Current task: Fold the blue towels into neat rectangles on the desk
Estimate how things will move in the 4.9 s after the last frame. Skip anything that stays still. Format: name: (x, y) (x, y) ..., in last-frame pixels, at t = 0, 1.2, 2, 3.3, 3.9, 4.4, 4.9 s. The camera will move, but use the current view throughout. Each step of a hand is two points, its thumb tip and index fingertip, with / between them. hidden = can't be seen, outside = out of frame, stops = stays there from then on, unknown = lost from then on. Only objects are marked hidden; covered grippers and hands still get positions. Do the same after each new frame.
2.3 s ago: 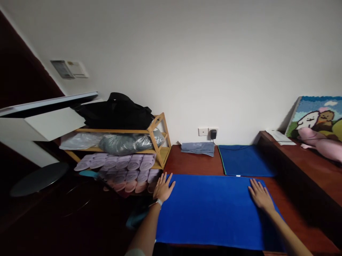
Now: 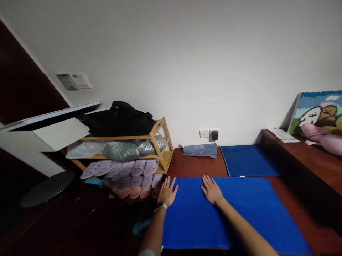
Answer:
left hand: (177, 185)/(174, 177) (177, 185)/(174, 177) (178, 200)/(179, 189) (182, 213)/(182, 200) stops
right hand: (201, 187)/(202, 177) (206, 188)/(208, 179) (224, 195)/(224, 183) (208, 215)/(209, 199) (266, 215)/(265, 200) (244, 201)/(244, 189) (240, 187)/(240, 179)

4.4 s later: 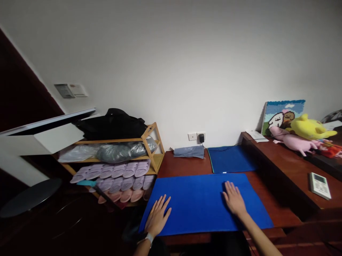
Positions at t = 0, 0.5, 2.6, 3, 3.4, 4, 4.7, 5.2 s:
blue towel: (204, 203) (204, 203) (204, 203) (204, 203) (205, 202) (191, 205) (175, 210) (175, 211)
right hand: (223, 193)/(224, 184) (222, 183)/(223, 176) (247, 177)/(244, 172) (247, 177)/(244, 174) (245, 174)/(244, 175) (214, 161)/(212, 161) (158, 183)/(156, 182) (160, 178)/(159, 179)

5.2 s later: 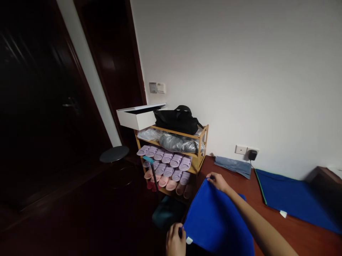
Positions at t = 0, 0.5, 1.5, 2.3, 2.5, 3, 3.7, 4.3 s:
blue towel: (216, 220) (251, 222) outside (244, 210) (246, 211) (244, 217) (247, 228) (248, 221)
left hand: (182, 227)/(183, 226) (211, 200)/(213, 200) (243, 210)/(241, 212) (222, 178)/(225, 176) (230, 191)/(233, 186) (217, 211)/(212, 202) (232, 229)/(228, 212) (260, 209)/(259, 201)
right hand: (208, 179)/(206, 178) (286, 184)/(278, 179) outside (258, 185)/(255, 185) (254, 205)/(252, 199) (260, 219)/(253, 206) (257, 210)/(257, 201) (258, 212)/(259, 203)

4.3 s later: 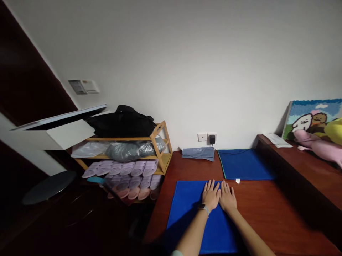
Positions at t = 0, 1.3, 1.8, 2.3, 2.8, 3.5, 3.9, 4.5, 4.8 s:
left hand: (219, 190)/(219, 182) (192, 185)/(190, 177) (203, 189)/(201, 180) (187, 185)/(183, 178) (220, 188)/(219, 180) (186, 184)/(183, 178) (224, 189)/(222, 180) (186, 190)/(181, 181) (200, 196)/(197, 185)

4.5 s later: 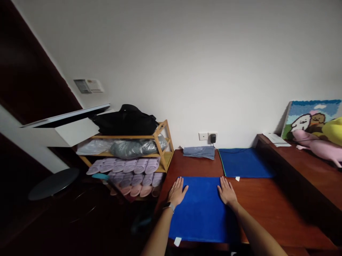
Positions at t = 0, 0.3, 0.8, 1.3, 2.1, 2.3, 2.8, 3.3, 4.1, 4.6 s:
left hand: (186, 186)/(182, 178) (201, 192)/(197, 181) (208, 196)/(203, 185) (185, 194)/(180, 185) (186, 196)/(181, 185) (186, 197)/(180, 186) (189, 199)/(187, 190) (207, 210)/(204, 197) (215, 215)/(213, 201) (181, 221)/(178, 206)
right hand: (218, 185)/(221, 178) (220, 191)/(222, 182) (219, 194)/(221, 185) (220, 194)/(221, 185) (219, 196)/(222, 186) (219, 197)/(222, 188) (223, 204)/(224, 193) (221, 207)/(223, 196) (222, 218)/(224, 205) (222, 217)/(224, 203)

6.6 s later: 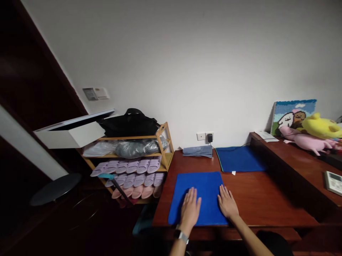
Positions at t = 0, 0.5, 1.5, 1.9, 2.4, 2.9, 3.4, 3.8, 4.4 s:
left hand: (199, 200)/(196, 190) (196, 199)/(192, 190) (204, 183)/(202, 176) (203, 179)/(200, 173) (185, 178)/(181, 173) (213, 182)/(212, 174) (184, 180)/(180, 174) (203, 178)/(199, 171) (187, 180)/(183, 175)
right hand: (218, 196)/(220, 187) (218, 195)/(220, 187) (215, 179)/(216, 173) stops

